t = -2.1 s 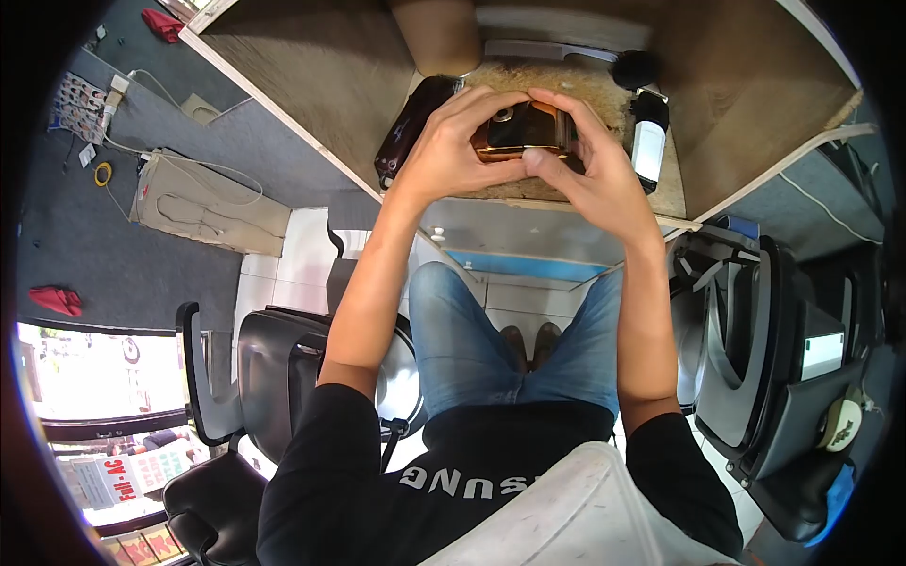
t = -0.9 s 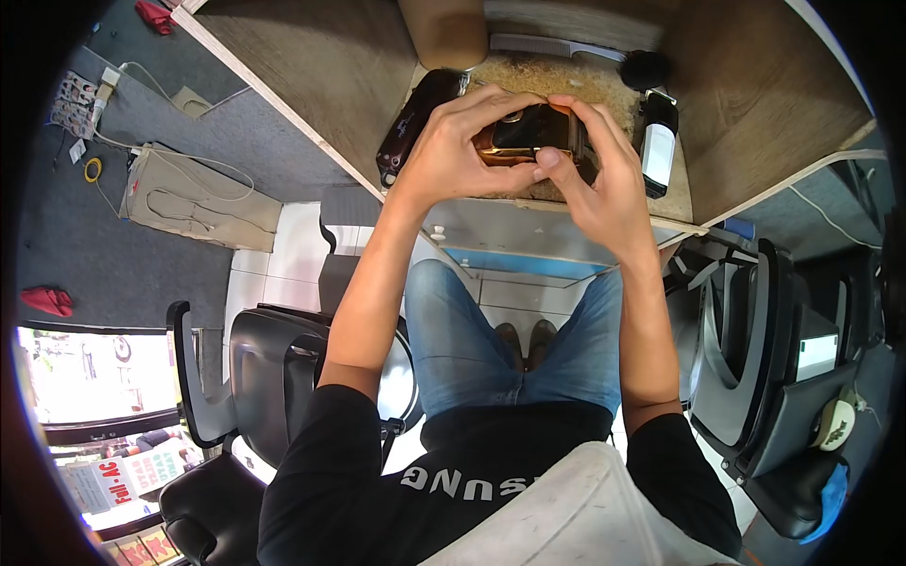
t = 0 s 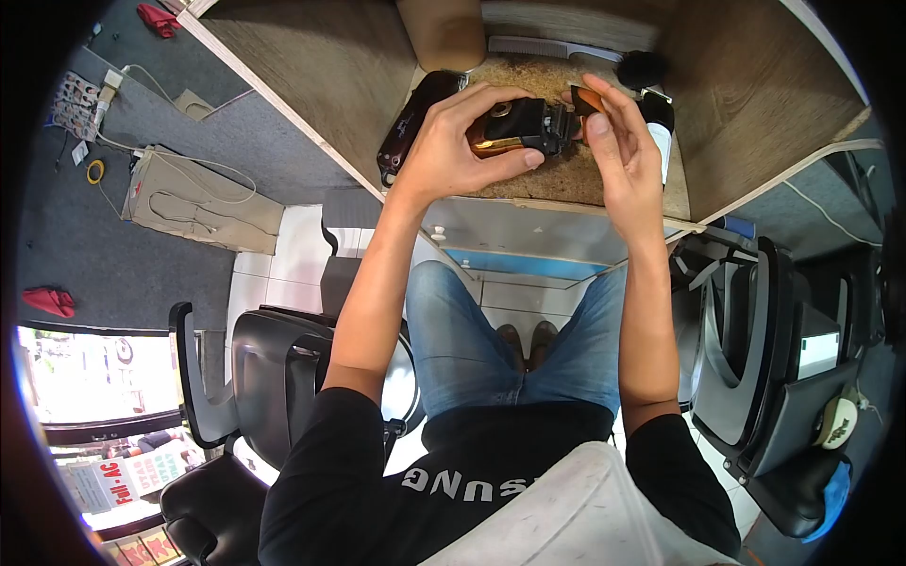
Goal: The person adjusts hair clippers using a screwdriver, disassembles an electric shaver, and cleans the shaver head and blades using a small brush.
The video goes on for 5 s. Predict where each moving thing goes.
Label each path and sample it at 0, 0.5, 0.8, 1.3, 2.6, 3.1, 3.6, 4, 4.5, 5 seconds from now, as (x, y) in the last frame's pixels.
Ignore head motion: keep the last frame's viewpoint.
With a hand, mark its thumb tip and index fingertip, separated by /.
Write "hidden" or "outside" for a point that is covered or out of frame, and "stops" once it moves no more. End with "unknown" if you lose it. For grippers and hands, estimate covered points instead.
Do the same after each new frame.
gold electric shaver body: (512, 126) (514, 123) (530, 85) (572, 77) (573, 111) stops
gold and black shaver foil head: (587, 109) (630, 112) (618, 119) (611, 122) (501, 147) (486, 224) (485, 233) (504, 239) (521, 256) (530, 255)
small white cleaning brush: hidden (535, 166) (535, 166) (535, 166) (535, 166) (505, 154) (506, 142) (572, 266) (547, 275) (548, 267)
left hand: (538, 159)/(527, 99) (536, 152)/(525, 96) (551, 109)/(531, 62) (564, 99)/(580, 63) (512, 175)/(486, 134) (489, 241)/(463, 208) (489, 255)/(462, 229) (503, 251)/(491, 205) (498, 248)/(527, 230) (506, 240)/(537, 233)
right hand: (587, 115)/(588, 79) (681, 111)/(617, 93) (675, 112)/(605, 99) (663, 109)/(599, 102) (567, 122)/(573, 138) (529, 163)/(536, 157) (535, 150)/(538, 142) (579, 281)/(592, 261) (547, 282)/(559, 275) (546, 266)/(554, 260)

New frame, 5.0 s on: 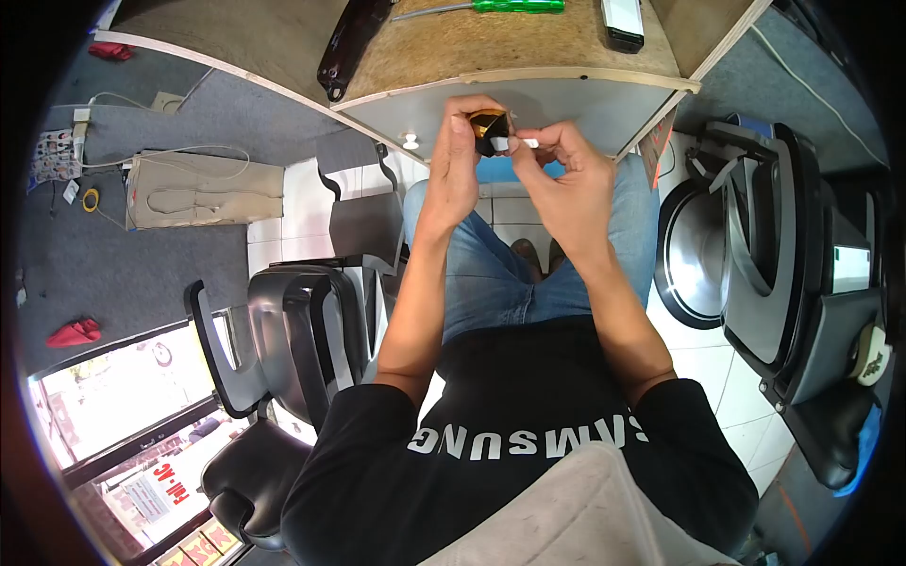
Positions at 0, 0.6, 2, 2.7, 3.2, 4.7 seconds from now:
small white cleaning brush: (514, 143) (524, 139) (531, 130) (541, 138) (526, 135) (545, 127)
left hand: (452, 117)/(497, 110) (463, 119)/(494, 108) (468, 116)/(490, 106) (462, 116)/(486, 99) (462, 116)/(484, 102) (471, 121)/(486, 97)
right hand: (513, 143)/(522, 136) (526, 135)/(532, 133) (533, 140)/(540, 130) (546, 143)/(549, 132) (531, 148)/(536, 139) (542, 137)/(554, 130)

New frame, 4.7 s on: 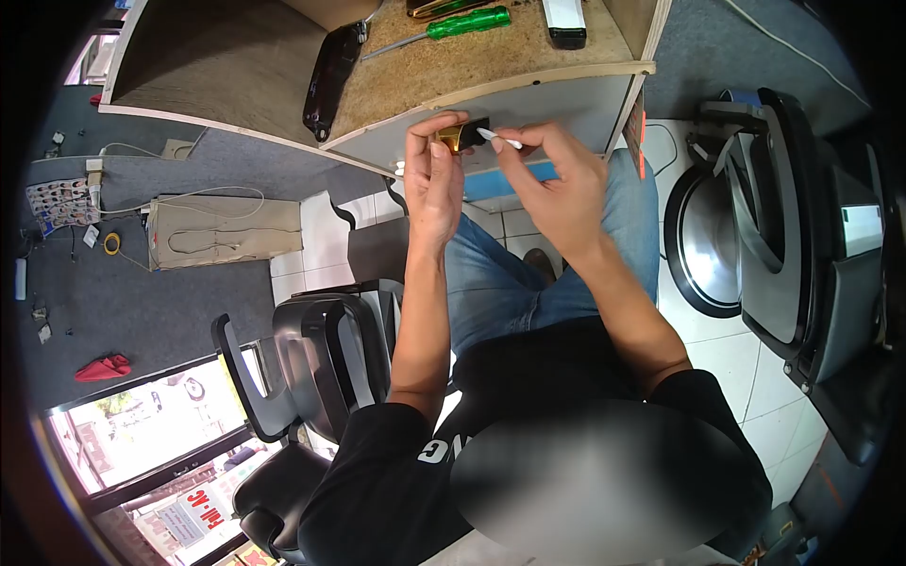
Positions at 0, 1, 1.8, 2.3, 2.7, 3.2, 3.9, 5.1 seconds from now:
gold and black shaver foil head: (462, 136) (458, 135) (503, 140) (453, 139) (445, 140) (461, 139) (472, 142) (471, 148)
small white cleaning brush: (497, 137) (513, 145) (536, 167) (530, 165) (539, 177) (463, 144) (481, 127) (478, 136)
left hand: (435, 143)/(449, 118) (422, 151)/(444, 128) (516, 166)/(475, 126) (422, 155)/(440, 125) (399, 157)/(436, 119) (412, 156)/(452, 132) (424, 149)/(460, 133) (429, 146)/(467, 131)
right hand: (502, 147)/(510, 138) (526, 128)/(516, 121) (534, 139)/(519, 155) (543, 133)/(500, 144) (553, 129)/(513, 126) (475, 170)/(462, 143) (494, 146)/(492, 126) (484, 137)/(483, 133)

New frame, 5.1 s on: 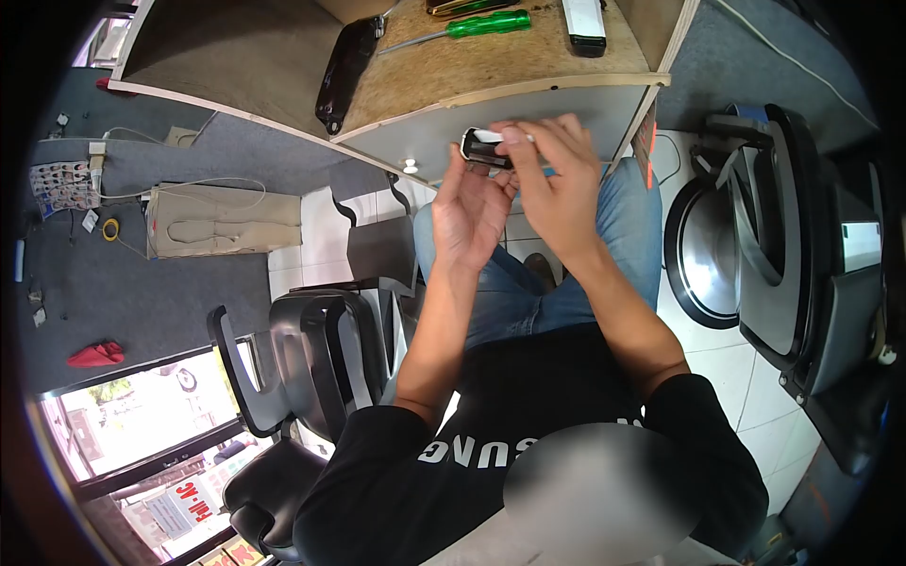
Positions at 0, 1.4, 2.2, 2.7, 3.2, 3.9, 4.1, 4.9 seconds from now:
small white cleaning brush: (495, 137) (496, 168) (522, 167) (509, 174) (508, 175) (535, 153) (529, 157) (523, 158)
left hand: (444, 145)/(483, 132) (444, 162)/(468, 146) (448, 176)/(457, 159) (449, 179)/(459, 147) (458, 181)/(460, 147) (457, 171)/(457, 140) (456, 165)/(458, 133) (463, 161)/(473, 137)
right hand: (502, 139)/(501, 135) (494, 170)/(489, 168) (526, 164)/(517, 163) (518, 162)/(501, 166) (508, 171)/(501, 169) (538, 150)/(534, 148) (529, 155)/(524, 151) (523, 153)/(518, 153)

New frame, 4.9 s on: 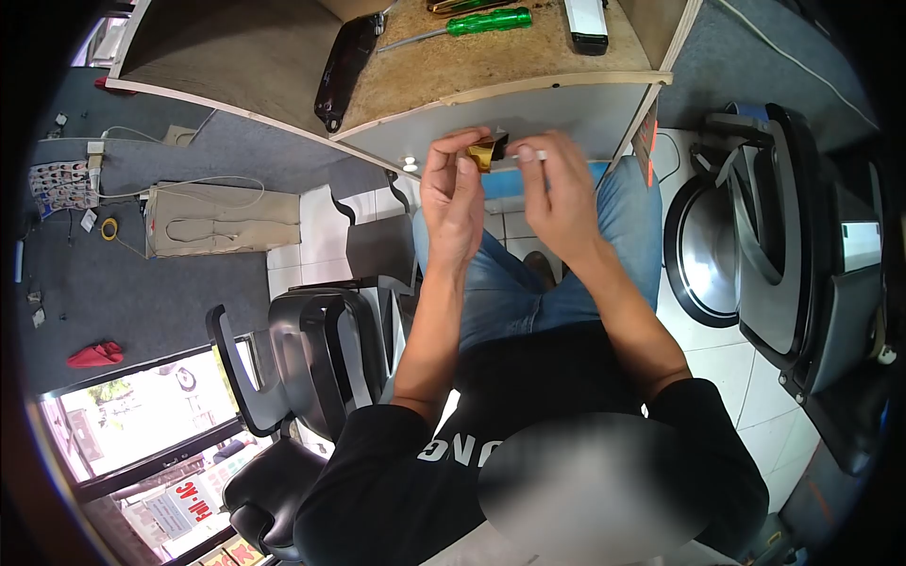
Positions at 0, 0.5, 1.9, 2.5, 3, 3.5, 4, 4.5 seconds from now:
small white cleaning brush: (524, 156) (517, 152) (511, 160) (519, 148) (513, 147) (513, 152) (495, 168) (500, 169)
left hand: (464, 159)/(473, 134) (472, 165)/(479, 140) (453, 148)/(472, 131) (452, 147)/(470, 137) (465, 147)/(489, 144) (460, 146)/(492, 135) (456, 159)/(482, 140) (460, 167)/(484, 145)
right hand: (524, 151)/(519, 151) (520, 142)/(521, 148) (505, 165)/(505, 154) (511, 149)/(510, 142) (510, 150)/(511, 142) (512, 149)/(517, 147) (491, 168)/(496, 163) (491, 168)/(497, 160)

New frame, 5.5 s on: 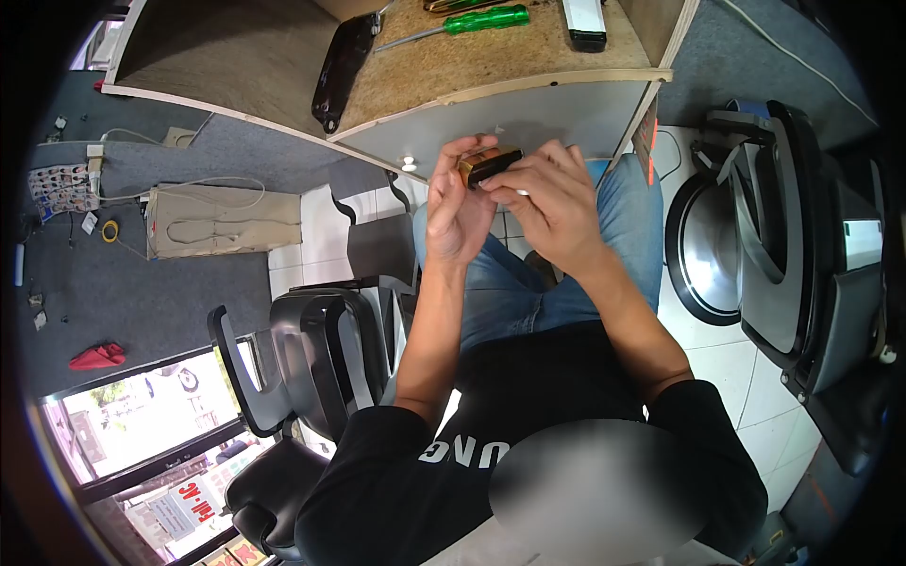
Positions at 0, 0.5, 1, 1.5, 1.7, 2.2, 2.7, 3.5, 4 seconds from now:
small white cleaning brush: (510, 188) (526, 167) (513, 171) (509, 176) (507, 172) (519, 179) (513, 175) (510, 167) (524, 155)
right hand: (491, 195)/(496, 191) (516, 169)/(518, 164) (496, 176)/(502, 173) (493, 182)/(498, 174) (498, 178)/(501, 170) (509, 178)/(510, 175) (491, 184)/(499, 170) (506, 164)/(510, 166) (518, 153)/(523, 152)

